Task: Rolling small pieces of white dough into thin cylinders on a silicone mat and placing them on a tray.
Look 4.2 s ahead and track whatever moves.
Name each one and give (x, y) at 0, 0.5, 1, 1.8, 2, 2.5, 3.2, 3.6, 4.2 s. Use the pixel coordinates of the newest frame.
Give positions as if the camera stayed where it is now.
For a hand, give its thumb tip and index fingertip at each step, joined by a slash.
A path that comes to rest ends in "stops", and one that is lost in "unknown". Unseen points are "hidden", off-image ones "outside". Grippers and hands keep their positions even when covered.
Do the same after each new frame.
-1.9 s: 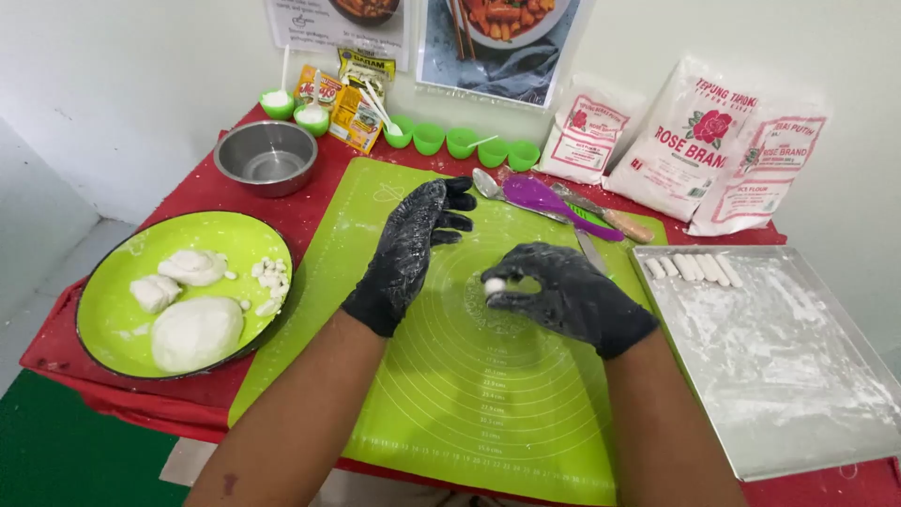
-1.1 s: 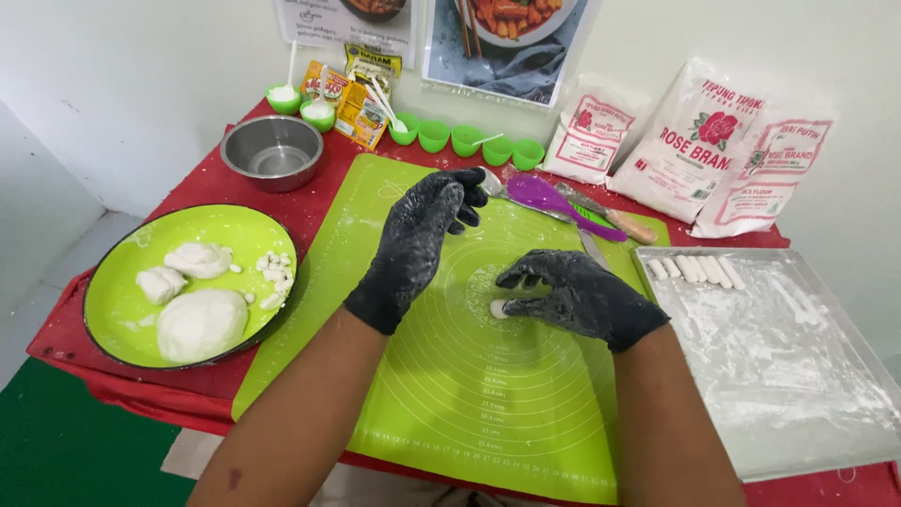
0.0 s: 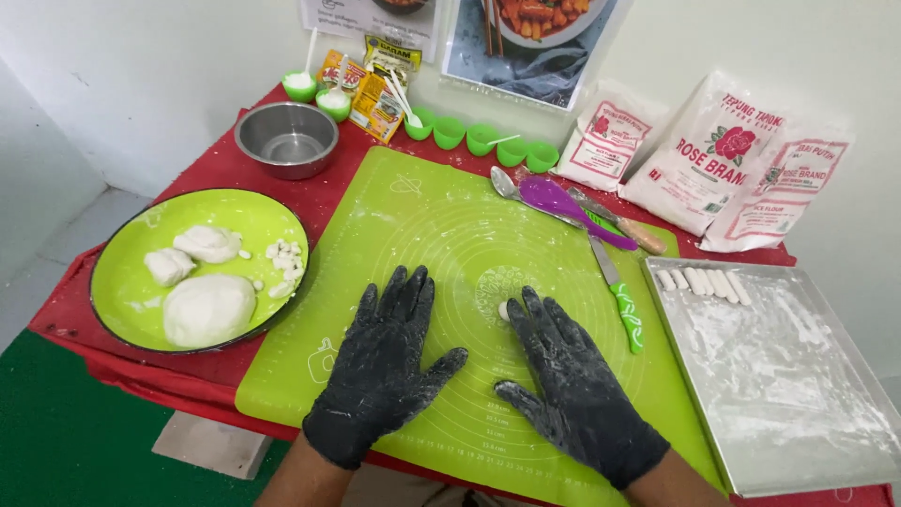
small white dough piece: (505, 310) (497, 262) (517, 304) (494, 262) (492, 262) (532, 334) (511, 303) (499, 286) (517, 320)
right hand: (499, 385)/(509, 311) (477, 284)/(494, 208) (520, 399)/(519, 309) (470, 282)/(482, 220) (465, 282)/(482, 216) (543, 434)/(556, 338) (458, 240)/(458, 195) (490, 349)/(497, 266) (512, 405)/(520, 315)

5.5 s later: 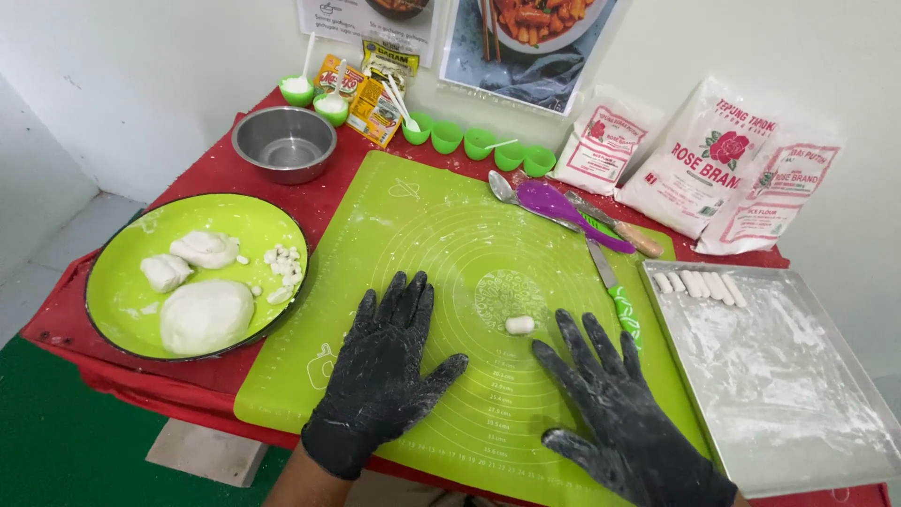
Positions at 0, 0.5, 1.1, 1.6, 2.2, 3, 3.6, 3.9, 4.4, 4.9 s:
small white dough piece: (520, 325) (501, 300) (485, 271) (525, 333) (495, 292) (500, 297) (522, 324) (495, 291) (504, 293) (514, 295)
right hand: (543, 435)/(540, 346) (490, 349)/(499, 267) (462, 289)/(470, 226) (541, 439)/(537, 343) (475, 313)/(482, 243) (490, 362)/(493, 274) (511, 415)/(519, 321) (471, 314)/(476, 248) (441, 253)/(448, 196) (502, 378)/(501, 293)

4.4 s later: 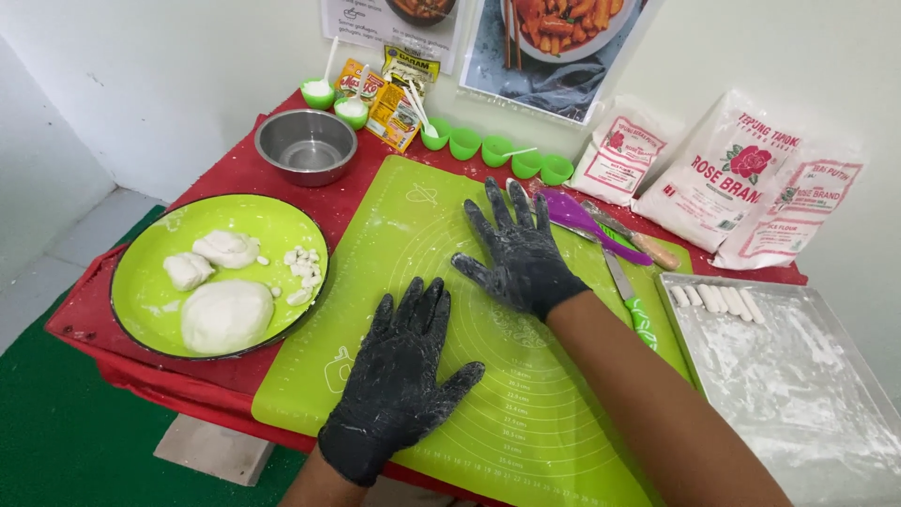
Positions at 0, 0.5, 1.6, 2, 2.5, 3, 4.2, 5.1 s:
small white dough piece: (523, 301) (534, 304) (520, 283) (520, 285) (547, 338) (537, 316) (555, 346) (515, 280)
right hand: (459, 259)/(467, 202) (519, 388)/(521, 302) (497, 283)/(512, 228) (504, 312)/(520, 245) (556, 444)/(562, 345) (523, 365)/(546, 285) (569, 454)/(582, 355) (498, 257)/(506, 200)

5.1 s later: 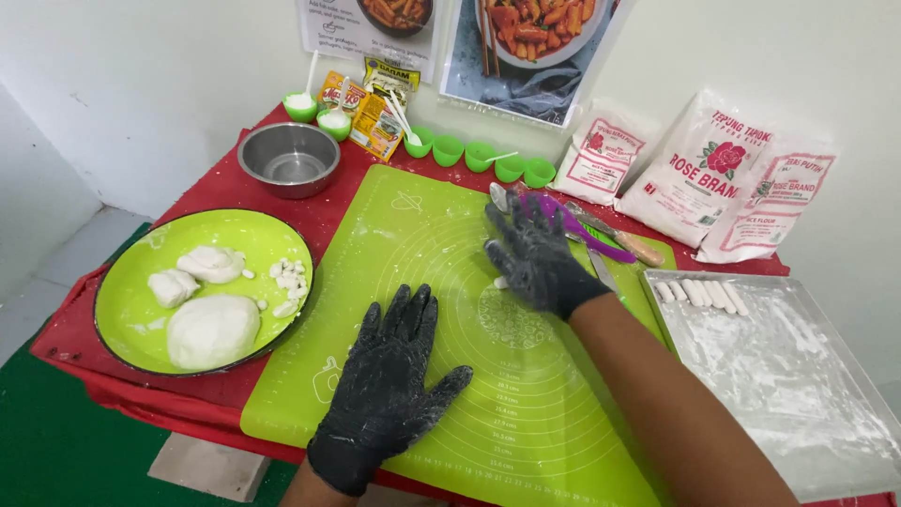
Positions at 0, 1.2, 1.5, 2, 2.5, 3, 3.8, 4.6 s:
small white dough piece: (501, 283) (509, 300) (505, 298) (499, 295) (530, 327) (500, 293) (530, 331) (514, 307)
right hand: (484, 261)/(489, 204) (495, 347)/(503, 268) (462, 262)/(472, 215) (483, 337)/(492, 263) (541, 443)/(544, 352) (480, 320)/(490, 254) (515, 429)/(519, 334) (496, 334)/(511, 263)

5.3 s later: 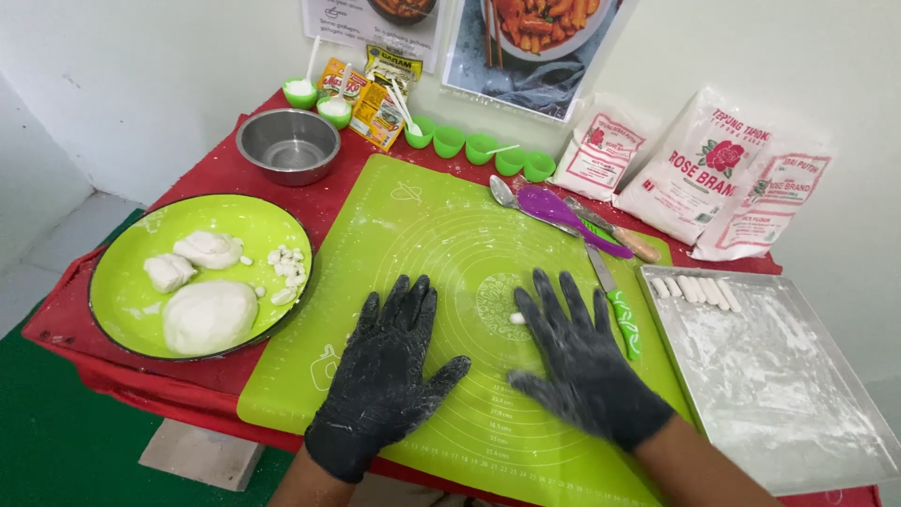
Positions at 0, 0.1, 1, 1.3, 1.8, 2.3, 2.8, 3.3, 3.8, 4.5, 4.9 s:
small white dough piece: (520, 318) (531, 330) (516, 311) (511, 305) (542, 329) (520, 300) (508, 281) (539, 328) (523, 308) (519, 288) (539, 322)
right hand: (509, 377)/(517, 294) (519, 410)/(528, 320) (485, 284)/(496, 225) (498, 358)/(508, 276) (560, 404)/(573, 314) (506, 330)/(515, 258) (493, 285)/(501, 229) (548, 416)/(553, 331) (516, 355)/(529, 281) (513, 324)/(523, 257) (558, 409)/(562, 323)

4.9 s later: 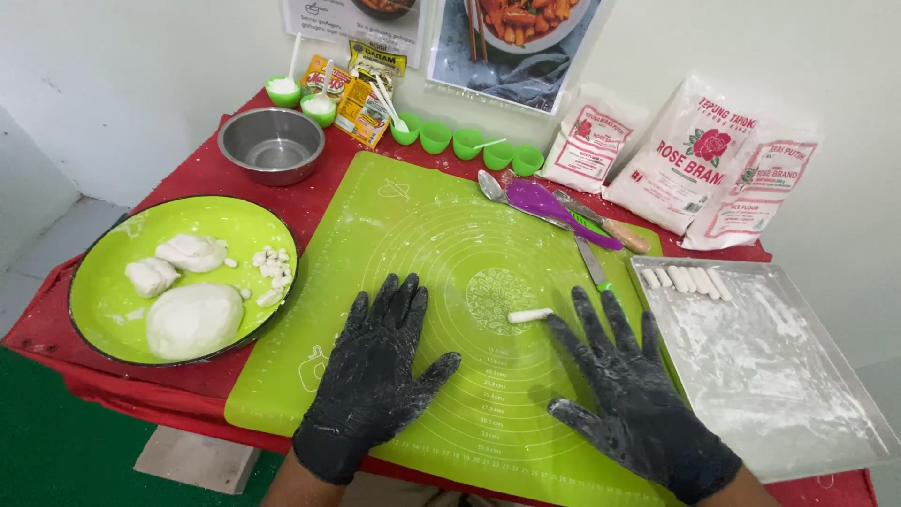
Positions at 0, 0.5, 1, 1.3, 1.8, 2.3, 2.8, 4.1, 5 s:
small white dough piece: (529, 315) (518, 293) (506, 268) (515, 294) (537, 326) (510, 289) (505, 281) (496, 275) (489, 279)
right hand: (550, 402)/(552, 316) (514, 330)/(522, 258) (487, 266)/(492, 214) (513, 335)/(520, 260) (558, 401)/(561, 308) (496, 297)/(506, 237) (489, 294)/(495, 227) (488, 245)/(484, 197) (499, 283)/(481, 273)

